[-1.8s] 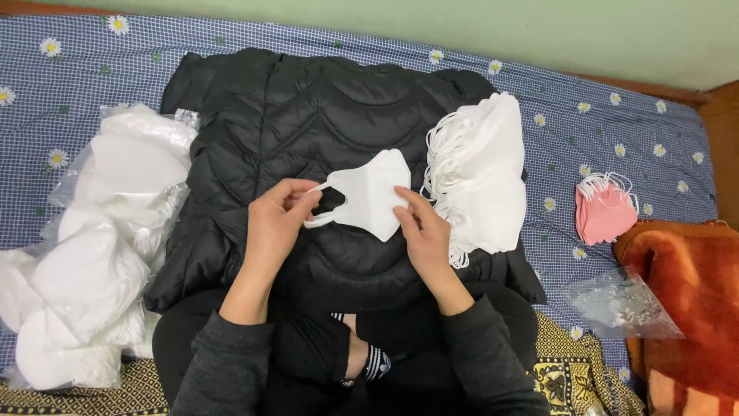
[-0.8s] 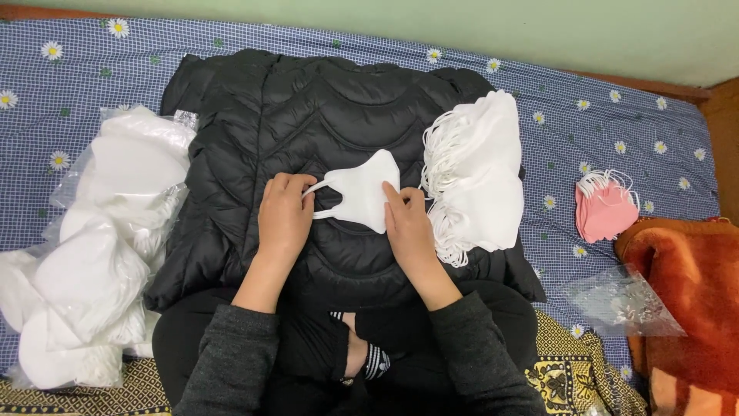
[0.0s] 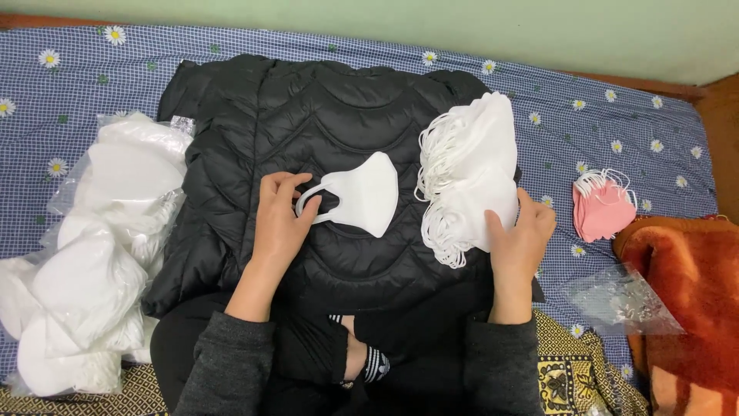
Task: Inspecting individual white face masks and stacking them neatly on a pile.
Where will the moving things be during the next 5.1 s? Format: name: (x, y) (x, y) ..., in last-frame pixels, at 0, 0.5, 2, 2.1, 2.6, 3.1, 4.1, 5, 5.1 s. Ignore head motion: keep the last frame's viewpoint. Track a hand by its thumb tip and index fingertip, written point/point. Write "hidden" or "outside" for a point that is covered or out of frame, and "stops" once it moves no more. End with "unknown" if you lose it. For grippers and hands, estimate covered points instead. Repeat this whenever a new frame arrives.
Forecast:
white face mask: (479, 213) (480, 210) (361, 198) (358, 196) (358, 198) (359, 198) (353, 191) stops
white face mask: hidden hidden hidden hidden hidden hidden (472, 204) (470, 217) (468, 221)
left hand: (317, 199)/(308, 177) (318, 199)/(310, 177) (318, 195)/(316, 182) (316, 193)/(315, 179) (310, 199)/(313, 180) (313, 199)/(313, 180) (319, 196)/(307, 170) (332, 199)/(321, 170) (344, 205)/(332, 172)
right hand: (489, 213)/(521, 192) (488, 211)/(519, 193) (397, 200)/(394, 179) (393, 201)/(390, 179) (388, 205)/(385, 182) (391, 206)/(393, 181) (467, 218)/(505, 192) (496, 215)/(498, 208) (501, 232)/(496, 224)

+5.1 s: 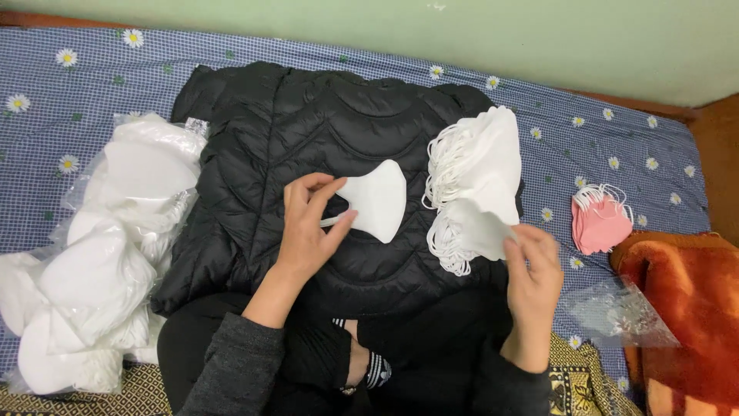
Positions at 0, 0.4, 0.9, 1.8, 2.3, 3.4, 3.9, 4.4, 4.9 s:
white face mask: (476, 229) (396, 227) (378, 202) stops
left hand: (356, 210)/(346, 177) (361, 229)/(362, 211) (330, 197)/(331, 186) (323, 201)/(325, 187) (342, 203)/(328, 167) (335, 196)/(321, 164) (335, 196)/(324, 165) (338, 199)/(329, 169) (339, 201)/(331, 174)
right hand: (508, 241)/(503, 233) (425, 231)/(439, 200) (401, 210)/(406, 184) (393, 211)/(399, 186) (424, 224)/(441, 193) (487, 229)/(511, 212) (502, 223)/(518, 197) (501, 227)/(500, 199) (499, 228)/(506, 214)

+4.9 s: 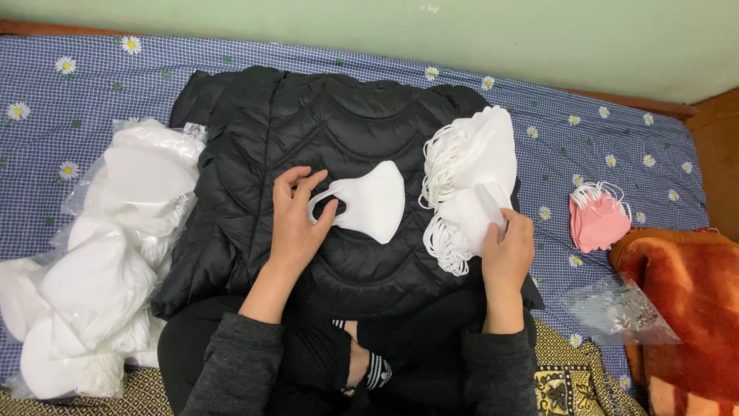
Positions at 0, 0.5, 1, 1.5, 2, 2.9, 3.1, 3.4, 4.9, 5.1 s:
white face mask: (478, 215) (450, 267) (380, 203) (372, 202) (369, 202) (372, 201) (372, 201) (372, 201) hidden hidden
white face mask: hidden hidden hidden hidden hidden (479, 218) (479, 217) (479, 214) (370, 201) (368, 200)
left hand: (334, 201)/(326, 174) (374, 256)/(369, 199) (336, 219)/(333, 189) (326, 205)/(324, 186) (316, 201)/(323, 187) (325, 198)/(318, 175) (325, 197)/(318, 174) (324, 198)/(317, 174) (322, 202)/(322, 185) (318, 202)/(320, 186)
right hand: (494, 226)/(501, 212) (488, 271)/(477, 250) (416, 212)/(420, 189) (402, 207)/(403, 182) (399, 209)/(397, 184) (479, 229)/(512, 206) (479, 231)/(510, 206) (478, 229)/(505, 213) (399, 205)/(405, 178) (395, 211)/(399, 185)

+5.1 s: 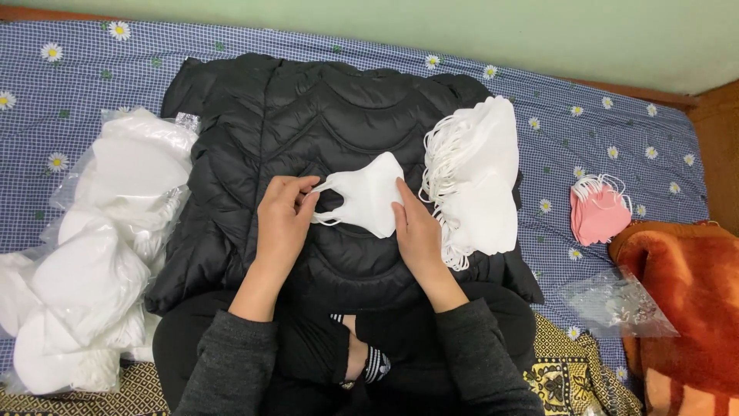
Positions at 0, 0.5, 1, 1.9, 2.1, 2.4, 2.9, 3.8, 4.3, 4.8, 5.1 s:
white face mask: hidden hidden (485, 214) (462, 223) (417, 237) (383, 219) (370, 198) (370, 199) (365, 192) stops
left hand: (316, 196)/(318, 179) (315, 198)/(314, 181) (324, 194)/(311, 171) (337, 202)/(330, 174) (372, 240)/(361, 182) (352, 220)/(353, 204) (325, 191)/(326, 178) (314, 195)/(318, 178) (324, 197)/(317, 176) (326, 197)/(316, 173) (327, 196)/(316, 168)
right hand: (395, 205)/(399, 178) (396, 207)/(393, 180) (482, 223)/(515, 202) (479, 227)/(487, 212) (443, 236)/(447, 211) (423, 222)/(430, 193) (402, 200)/(402, 178) (393, 202)/(396, 181) (495, 218)/(516, 199) (483, 223)/(514, 205) (494, 220)/(504, 207)

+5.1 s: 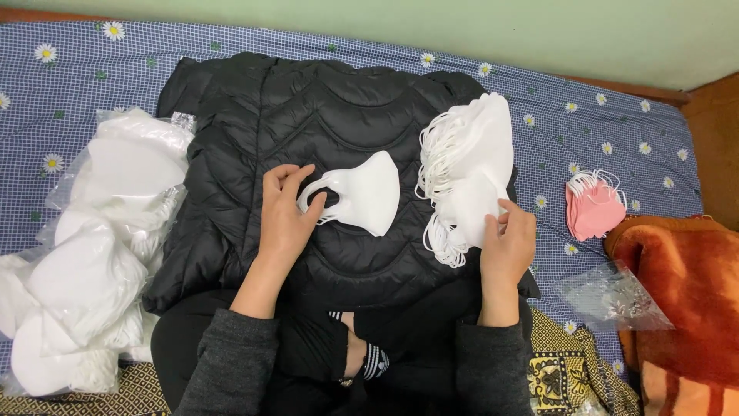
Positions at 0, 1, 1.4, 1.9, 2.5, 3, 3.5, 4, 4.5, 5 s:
white face mask: (473, 208) (471, 206) (470, 208) (471, 214) (381, 204) (370, 194) stops
left hand: (323, 195)/(311, 167) (324, 194)/(312, 164) (326, 195)/(314, 167) (328, 194)/(317, 166) (343, 211)/(342, 186) (319, 194)/(323, 177) (314, 196)/(318, 176) (311, 197)/(317, 177) (325, 197)/(316, 168) (324, 191)/(313, 162)
right hand: (490, 218)/(500, 206) (494, 212)/(491, 196) (474, 213)/(486, 205) (485, 220)/(491, 222) (414, 205)/(414, 193) (402, 198)/(398, 180) (393, 202)/(390, 181) (383, 208)/(394, 181) (463, 209)/(472, 191) (472, 226)/(493, 209)

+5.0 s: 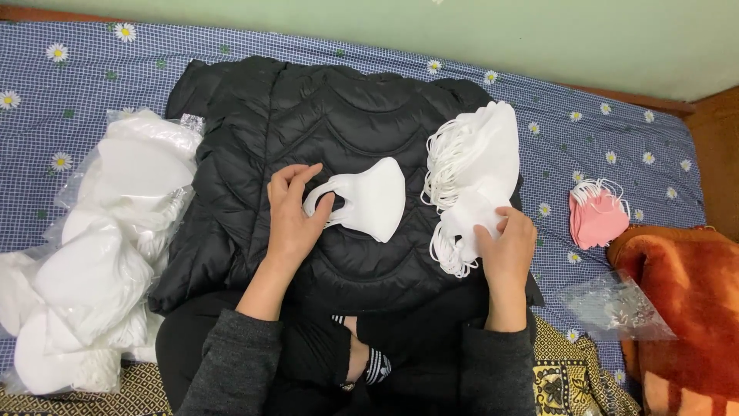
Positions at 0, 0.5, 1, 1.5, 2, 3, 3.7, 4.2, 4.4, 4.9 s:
white face mask: (473, 217) (439, 260) (387, 202) (374, 200) stops
left hand: (331, 194)/(320, 164) (376, 292)/(375, 189) (333, 199)/(333, 186) (324, 190)/(325, 179) (320, 197)/(320, 177) (328, 194)/(314, 163) (328, 194)/(315, 164) stops
right hand: (477, 230)/(498, 214) (467, 266)/(464, 254) (419, 210)/(421, 190) (404, 206)/(410, 181) (402, 205)/(395, 185) (480, 212)/(489, 196) (482, 224)/(509, 199) (482, 225)/(512, 196) (482, 225)/(512, 196) (480, 225)/(507, 198)

